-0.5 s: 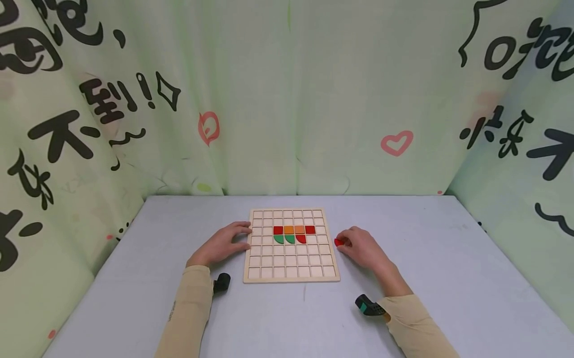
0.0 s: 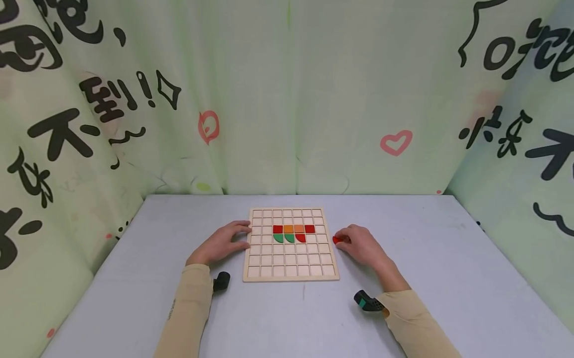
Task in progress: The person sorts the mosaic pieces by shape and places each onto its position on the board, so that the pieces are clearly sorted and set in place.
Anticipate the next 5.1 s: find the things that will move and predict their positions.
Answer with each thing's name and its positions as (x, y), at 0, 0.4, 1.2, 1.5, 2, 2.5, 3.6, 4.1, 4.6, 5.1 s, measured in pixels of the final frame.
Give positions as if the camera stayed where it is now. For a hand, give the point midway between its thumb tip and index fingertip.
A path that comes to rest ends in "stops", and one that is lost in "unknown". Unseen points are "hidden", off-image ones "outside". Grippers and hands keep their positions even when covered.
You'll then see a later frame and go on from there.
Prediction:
red quarter-circle mosaic piece: (337, 240) (334, 234) (313, 238) stops
right hand: (342, 240) (339, 235) (320, 237) stops

